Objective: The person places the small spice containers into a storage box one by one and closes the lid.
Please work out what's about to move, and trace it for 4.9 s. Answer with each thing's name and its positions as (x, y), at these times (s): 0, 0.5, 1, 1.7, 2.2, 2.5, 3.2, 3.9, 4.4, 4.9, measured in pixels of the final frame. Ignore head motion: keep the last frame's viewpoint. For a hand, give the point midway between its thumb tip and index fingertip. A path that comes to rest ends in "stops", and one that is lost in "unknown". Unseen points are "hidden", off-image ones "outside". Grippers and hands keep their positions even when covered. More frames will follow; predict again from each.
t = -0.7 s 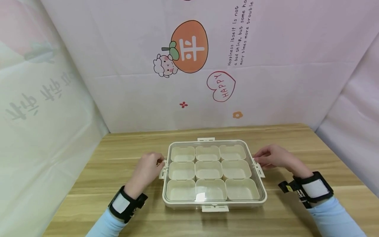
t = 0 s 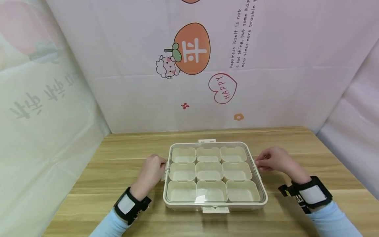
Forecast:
left hand: (170, 164) (171, 165) (176, 163) (176, 163) (178, 165) (191, 173) (212, 190) (221, 203) (223, 205) (221, 198)
right hand: (259, 164) (258, 166) (256, 166) (256, 165) (257, 159) (249, 147) (217, 147) (214, 142) (214, 144) (218, 143)

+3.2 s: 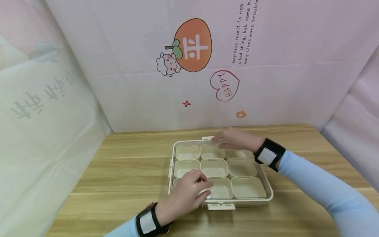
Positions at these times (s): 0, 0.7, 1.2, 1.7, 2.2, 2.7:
left hand: (215, 189) (224, 201) (226, 204) (224, 196) (225, 193) (226, 193)

